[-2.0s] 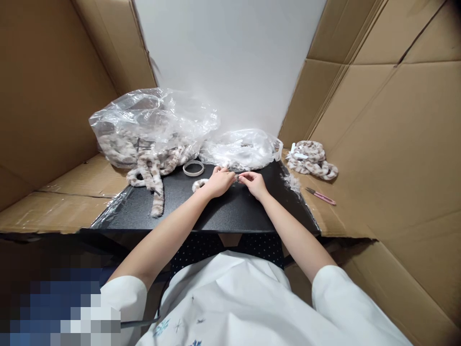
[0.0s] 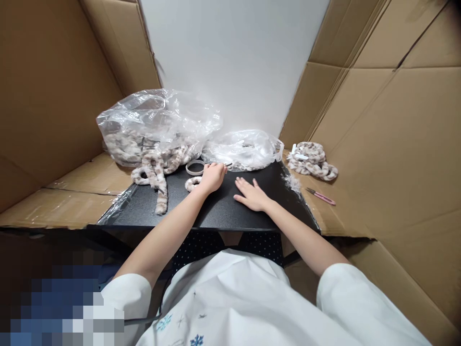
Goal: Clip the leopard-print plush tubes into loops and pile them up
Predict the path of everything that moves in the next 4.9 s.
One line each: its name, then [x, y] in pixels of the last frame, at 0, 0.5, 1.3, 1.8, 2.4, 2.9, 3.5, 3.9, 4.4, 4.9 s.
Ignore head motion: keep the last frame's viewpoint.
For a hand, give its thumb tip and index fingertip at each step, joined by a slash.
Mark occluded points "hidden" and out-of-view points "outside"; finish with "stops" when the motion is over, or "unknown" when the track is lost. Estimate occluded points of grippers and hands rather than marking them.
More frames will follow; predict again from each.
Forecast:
left hand: [225, 169]/[225, 174] [225, 167]/[225, 173] [234, 175]/[231, 180] [236, 180]/[232, 183] [236, 180]/[233, 184] [237, 178]/[234, 182] [236, 176]/[233, 180] [237, 177]/[234, 181] [235, 175]/[233, 180] [234, 173]/[232, 178]
right hand: [236, 195]/[235, 182] [240, 181]/[237, 176] [237, 169]/[238, 172] [237, 173]/[238, 176] [236, 176]/[236, 178] [241, 171]/[237, 173] [239, 175]/[237, 172] [238, 175]/[237, 175] [237, 176]/[235, 175] [234, 178]/[231, 174]

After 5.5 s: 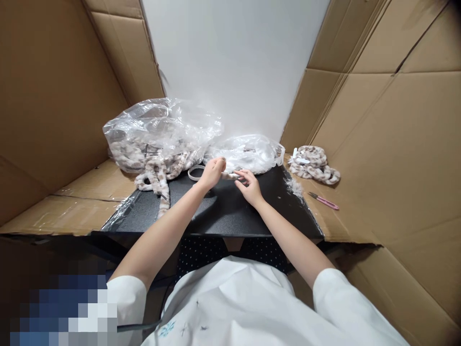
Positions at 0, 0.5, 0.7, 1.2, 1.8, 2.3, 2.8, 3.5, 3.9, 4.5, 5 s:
leopard-print plush tube: [227, 176] [223, 165] [221, 164] [224, 153] [213, 153] [209, 148] [192, 144] [198, 181] [209, 201] [207, 205] [206, 205]
left hand: [223, 161]/[221, 169] [220, 105]/[208, 112] [218, 97]/[207, 103] [209, 66]/[196, 79] [207, 79]/[194, 91] [176, 71]/[163, 86] [135, 72]/[131, 83] [178, 112]/[166, 122] [220, 151]/[210, 154] [220, 156]/[221, 161] [225, 148]/[221, 163]
right hand: [235, 181]/[231, 172] [206, 127]/[208, 135] [210, 124]/[213, 137] [218, 143]/[221, 155] [223, 161]/[224, 170] [219, 162]/[225, 172] [225, 172]/[231, 182] [236, 187]/[238, 186] [226, 155]/[223, 151] [223, 158]/[221, 159] [226, 160]/[221, 163]

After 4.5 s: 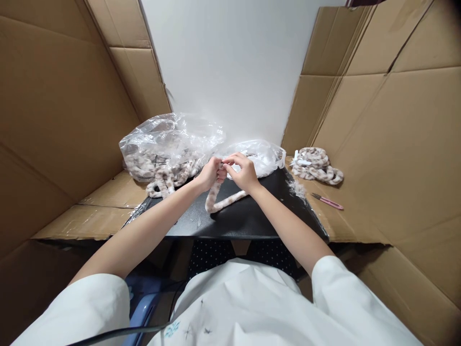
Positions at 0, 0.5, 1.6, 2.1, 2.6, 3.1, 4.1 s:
leopard-print plush tube: [211, 209] [210, 209] [210, 208] [212, 206] [212, 206] [236, 204] [239, 207]
left hand: [222, 162]/[223, 167] [227, 155]/[223, 169] [230, 154]/[227, 170] [236, 161]/[230, 171] [240, 165]/[235, 175] [234, 159]/[227, 157] [232, 161]/[229, 162]
right hand: [225, 165]/[223, 166] [228, 166]/[223, 169] [230, 165]/[227, 169] [232, 161]/[231, 165] [234, 164]/[233, 168] [235, 151]/[232, 154] [235, 155]/[235, 158]

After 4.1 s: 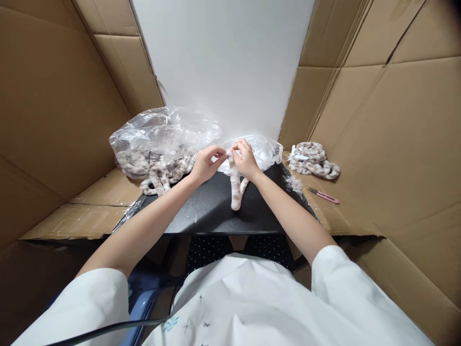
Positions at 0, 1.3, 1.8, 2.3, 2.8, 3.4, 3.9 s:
leopard-print plush tube: [236, 203] [251, 120] [252, 123] [258, 132] [245, 131] [245, 125] [224, 150]
left hand: [227, 156]/[225, 158] [246, 36]/[230, 35] [245, 66]/[230, 70] [239, 76]/[230, 79] [242, 58]/[227, 63] [229, 50]/[215, 52] [194, 83]/[188, 87]
right hand: [231, 150]/[231, 153] [242, 22]/[240, 30] [233, 45]/[237, 59] [232, 55]/[235, 66] [230, 46]/[227, 73] [232, 91]/[234, 108] [231, 171]/[237, 176]

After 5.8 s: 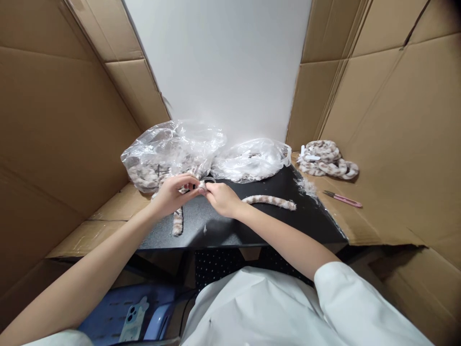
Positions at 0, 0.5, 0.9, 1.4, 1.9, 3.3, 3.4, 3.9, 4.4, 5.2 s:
leopard-print plush tube: [246, 201] [240, 201] [241, 202] [241, 201] [246, 201] [240, 202] [240, 200] [238, 192] [246, 199] [247, 201]
left hand: [202, 189]/[200, 190] [187, 194]/[186, 195] [185, 204]/[190, 201] [198, 211]/[199, 209] [197, 202]/[192, 203] [198, 207]/[200, 199] [211, 211]/[214, 206] [214, 203]/[213, 207] [198, 195]/[192, 203] [262, 188]/[261, 196]
right hand: [200, 191]/[204, 198] [187, 192]/[183, 192] [186, 199]/[184, 197] [192, 207]/[179, 203] [195, 208]/[193, 201] [273, 188]/[275, 187] [271, 185]/[274, 184] [270, 176]/[275, 179] [297, 169]/[302, 172] [284, 168]/[287, 173]

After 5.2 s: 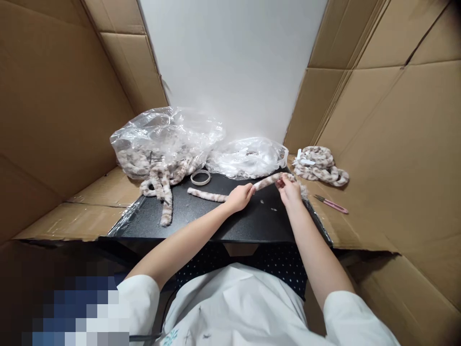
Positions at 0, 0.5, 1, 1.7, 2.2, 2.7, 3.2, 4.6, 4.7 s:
leopard-print plush tube: [240, 197] [247, 175] [245, 175] [227, 196] [234, 194] [224, 192] [217, 191] [251, 196] [251, 196]
pink thread snips: [333, 205] [333, 205] [333, 205] [333, 205] [333, 205] [333, 205] [333, 205] [313, 198] [311, 198]
left hand: [256, 186]/[254, 193] [231, 171]/[230, 182] [210, 168]/[212, 176] [266, 182]/[265, 189] [271, 177]/[270, 182] [259, 172]/[260, 178] [245, 168]/[247, 175] [297, 182]/[291, 189] [297, 181]/[291, 188]
right hand: [279, 168]/[282, 174] [305, 171]/[304, 173] unknown

